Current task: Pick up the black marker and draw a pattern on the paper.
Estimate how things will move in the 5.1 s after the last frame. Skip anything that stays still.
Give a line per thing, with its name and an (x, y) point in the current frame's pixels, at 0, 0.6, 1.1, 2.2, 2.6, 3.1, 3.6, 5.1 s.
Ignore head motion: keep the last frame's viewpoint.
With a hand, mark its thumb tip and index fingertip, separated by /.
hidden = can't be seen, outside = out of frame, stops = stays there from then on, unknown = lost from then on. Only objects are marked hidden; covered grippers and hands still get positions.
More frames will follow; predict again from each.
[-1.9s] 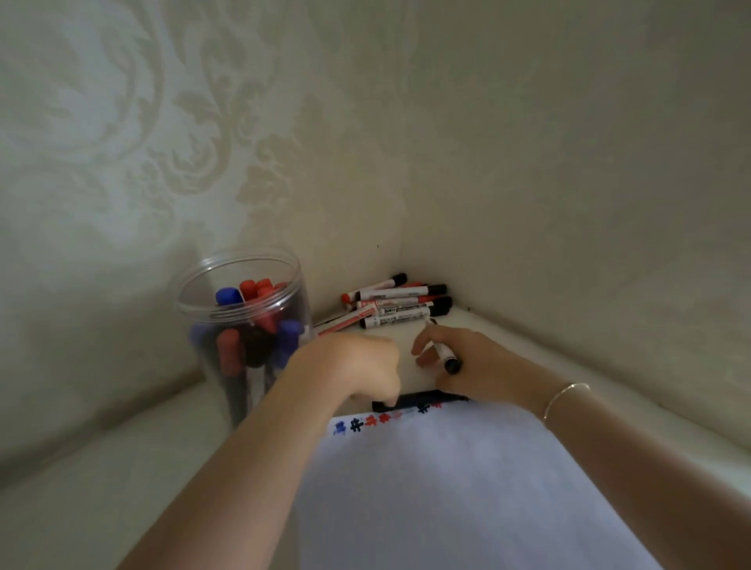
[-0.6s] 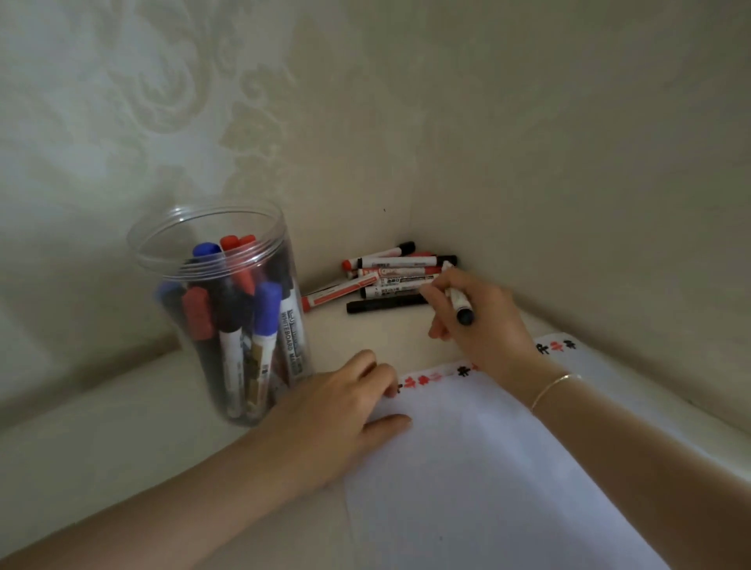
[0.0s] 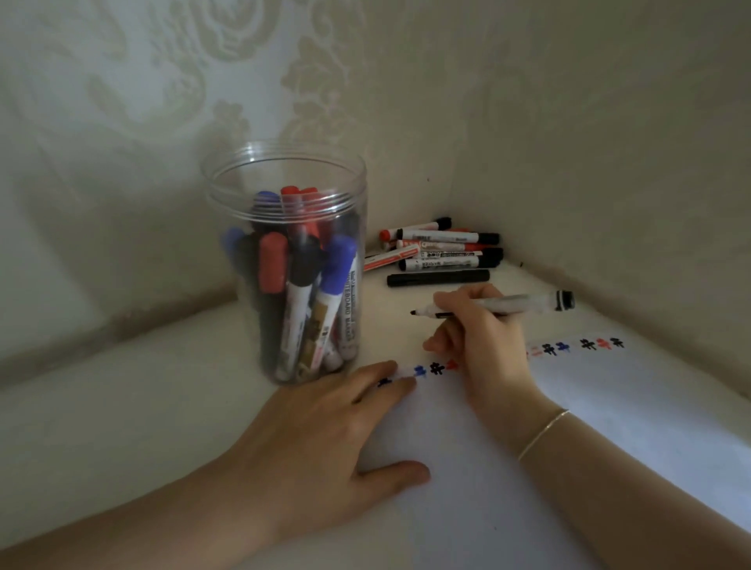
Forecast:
white-barrelled black Deli marker: (499, 306) (481, 304) (496, 309) (475, 310) (451, 317) (452, 316) (457, 309) (451, 312)
left hand: (430, 463)/(408, 390) (413, 495)/(389, 452) (386, 421)/(336, 416) (398, 476)/(406, 419) (398, 471)/(406, 415) (392, 477)/(401, 422) stops
right hand: (435, 294)/(453, 306) (425, 283)/(437, 298) (452, 278)/(433, 289) (412, 304)/(425, 326) (406, 333)/(418, 350) (407, 334)/(422, 353) (398, 306)/(413, 334) (394, 336)/(415, 356)

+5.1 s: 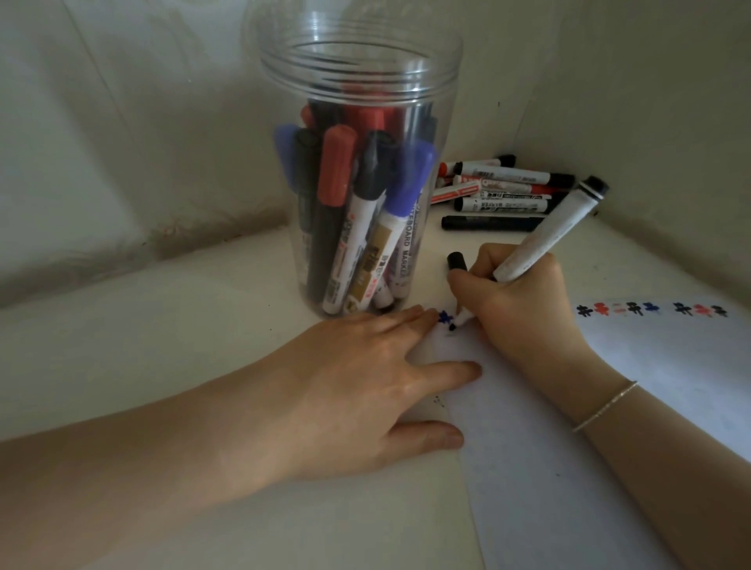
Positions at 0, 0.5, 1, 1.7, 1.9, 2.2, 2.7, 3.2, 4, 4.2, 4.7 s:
white-barrelled black Deli marker: (528, 254) (532, 251) (520, 255) (478, 266) (497, 260) (548, 252) (559, 294) (644, 240) (638, 239) (649, 237) (678, 233)
black Deli marker cap: (456, 262) (456, 262) (456, 262) (457, 261) (462, 256) (471, 277) (448, 281) (439, 300) (442, 320) (443, 319) (460, 309)
left hand: (451, 421)/(460, 361) (452, 419)/(458, 359) (453, 418)/(462, 357) (450, 419)/(457, 358) (453, 421)/(460, 358) (458, 404)/(466, 338) (476, 323)/(460, 309) (453, 323)/(448, 340) (456, 347)/(449, 359) (455, 343)/(449, 355) (491, 344)/(506, 285)
right hand: (456, 277)/(479, 300) (458, 273)/(478, 295) (455, 282)/(481, 303) (436, 254)/(446, 229) (458, 254)/(461, 222) (469, 257)/(476, 224) (455, 276)/(489, 222) (579, 205)/(580, 233) (548, 242)/(576, 268) (553, 239)/(579, 265) (616, 225)/(626, 236)

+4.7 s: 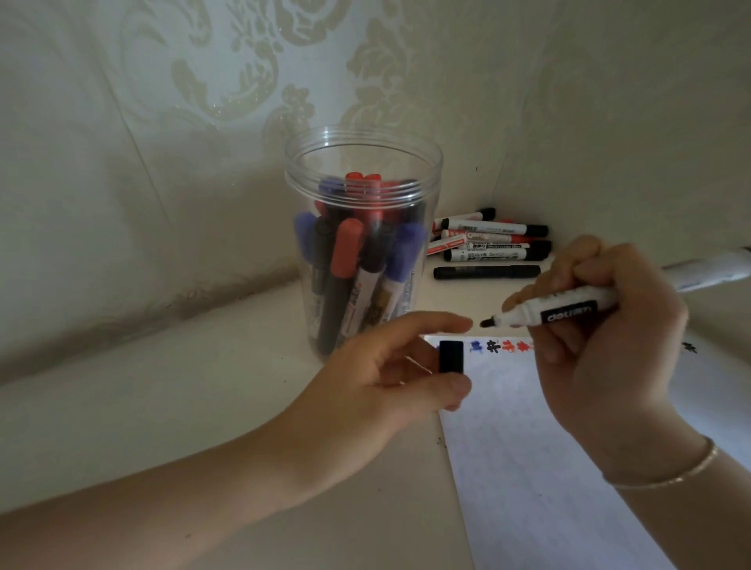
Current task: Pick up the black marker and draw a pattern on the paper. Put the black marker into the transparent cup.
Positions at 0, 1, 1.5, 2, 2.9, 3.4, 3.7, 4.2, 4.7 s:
white-barrelled black Deli marker: (616, 294) (599, 291) (571, 286) (495, 278) (488, 222) (399, 88) (399, 209) (397, 237) (382, 191)
black Deli marker cap: (451, 360) (447, 351) (442, 353) (400, 342) (434, 172) outside (402, 149) (390, 154) (380, 159)
all-black marker: (487, 271) (487, 271) (487, 271) (487, 271) (487, 271) (487, 271) (497, 215) (592, 138) hidden
left hand: (479, 389)/(487, 337) (463, 326)/(474, 360) (465, 336)/(480, 352) (437, 306)/(453, 344) (503, 183)/(470, 188) outside (432, 165)/(429, 173) (401, 146)/(422, 143) (530, 205)/(499, 173)
right hand: (570, 286)/(577, 296) (518, 282)/(525, 309) (495, 284)/(505, 312) (520, 216)/(504, 192) (483, 212)/(487, 211) (475, 270)/(457, 252) (456, 258)/(447, 240) (459, 204)/(464, 198) (509, 164)/(505, 168)

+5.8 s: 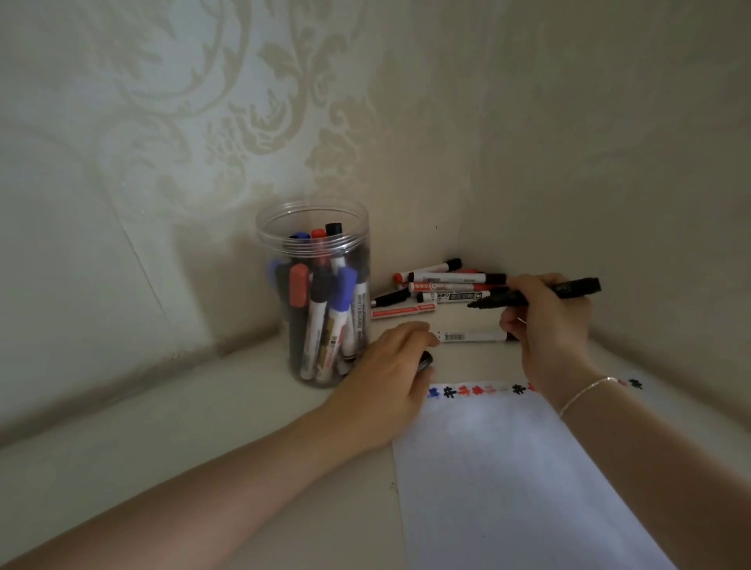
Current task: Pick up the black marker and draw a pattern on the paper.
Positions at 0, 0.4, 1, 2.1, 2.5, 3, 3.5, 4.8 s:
all-black marker: (535, 294) (510, 316) (483, 355) (461, 354) (461, 355) (457, 353) (506, 345) (470, 345)
left hand: (433, 361)/(443, 335) (433, 477)/(464, 430) (424, 493)/(463, 432) (407, 476)/(438, 424) (408, 478)/(436, 426) (406, 479)/(438, 426) (422, 379)/(419, 333) (433, 347)/(442, 351)
right hand: (512, 278)/(526, 286) (459, 309)/(466, 307) (423, 358)/(435, 375) (413, 366)/(430, 382) (413, 363)/(430, 379) (417, 365)/(430, 379) (483, 317)/(477, 329) (497, 307)/(491, 333)

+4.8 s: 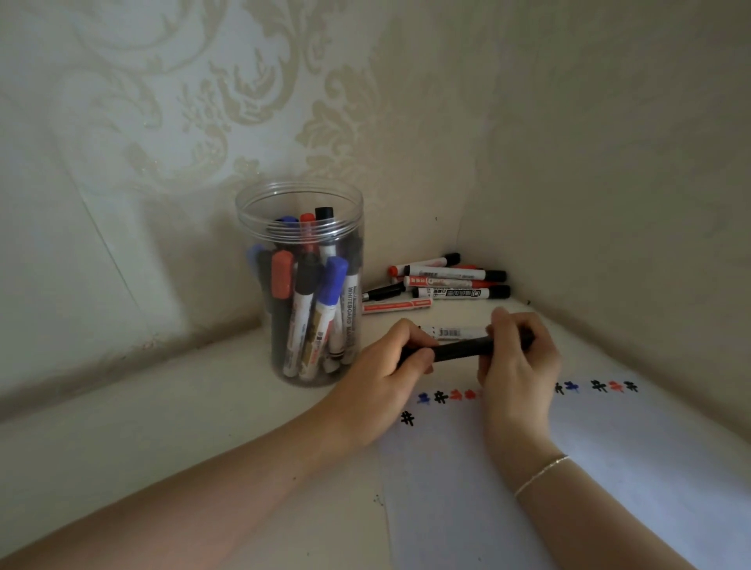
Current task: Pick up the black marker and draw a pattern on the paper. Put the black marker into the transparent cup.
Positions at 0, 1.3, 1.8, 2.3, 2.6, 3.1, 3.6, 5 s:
all-black marker: (469, 347) (348, 46) (336, 148) (333, 160) (299, 159) (309, 210) hidden hidden
black cap of all-black marker: (414, 354) outside (325, 79) (328, 94) (300, 88) hidden hidden hidden
white-barrelled black marker with barcode: (460, 333) (460, 333) (446, 192) (440, 197) (430, 207) (408, 225) (429, 219) (582, 274)
short black marker cap: hidden hidden hidden (438, 297) (433, 295) (416, 297) (391, 277) hidden
left hand: (430, 348)/(439, 352) outside (353, 86)/(348, 70) (356, 97)/(347, 84) (328, 92)/(325, 70) (348, 205)/(341, 186) (363, 182)/(356, 199) (440, 335)/(438, 317)
right hand: (500, 308)/(493, 335) (438, 306)/(426, 280) (423, 197)/(426, 180) (418, 193)/(412, 173) (414, 186)/(409, 170) (394, 194)/(394, 177) (447, 182)/(454, 178) (535, 262)/(555, 276)

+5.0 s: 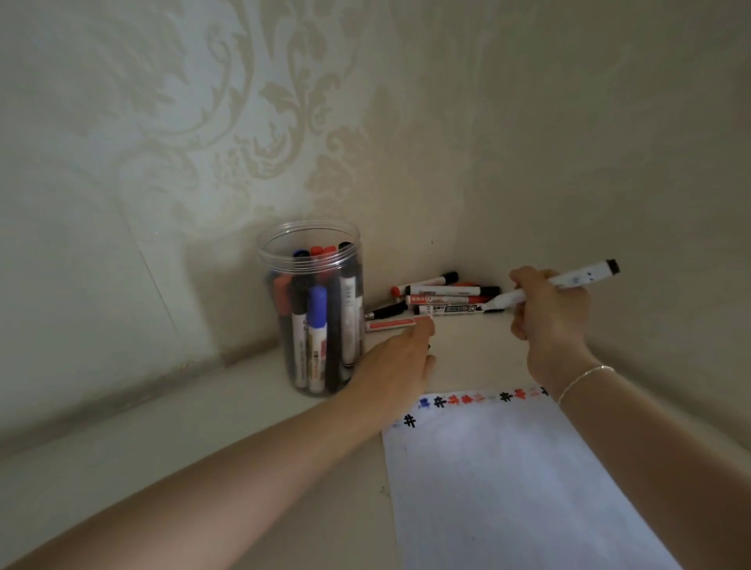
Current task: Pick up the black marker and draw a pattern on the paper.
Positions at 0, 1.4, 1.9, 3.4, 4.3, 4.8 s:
white-barrelled black marker with barcode: (552, 286) (468, 368) (471, 364) (475, 364) (501, 358) (517, 356)
left hand: (436, 346)/(434, 330) (438, 459)/(431, 365) (437, 457)/(432, 366) (428, 434)/(436, 372) (426, 435)/(435, 376) (403, 343)/(415, 309)
right hand: (516, 277)/(532, 289) (429, 375)/(441, 389) (437, 377)/(448, 388) (432, 373)/(451, 388) (450, 338)/(462, 359) (486, 330)/(476, 330)

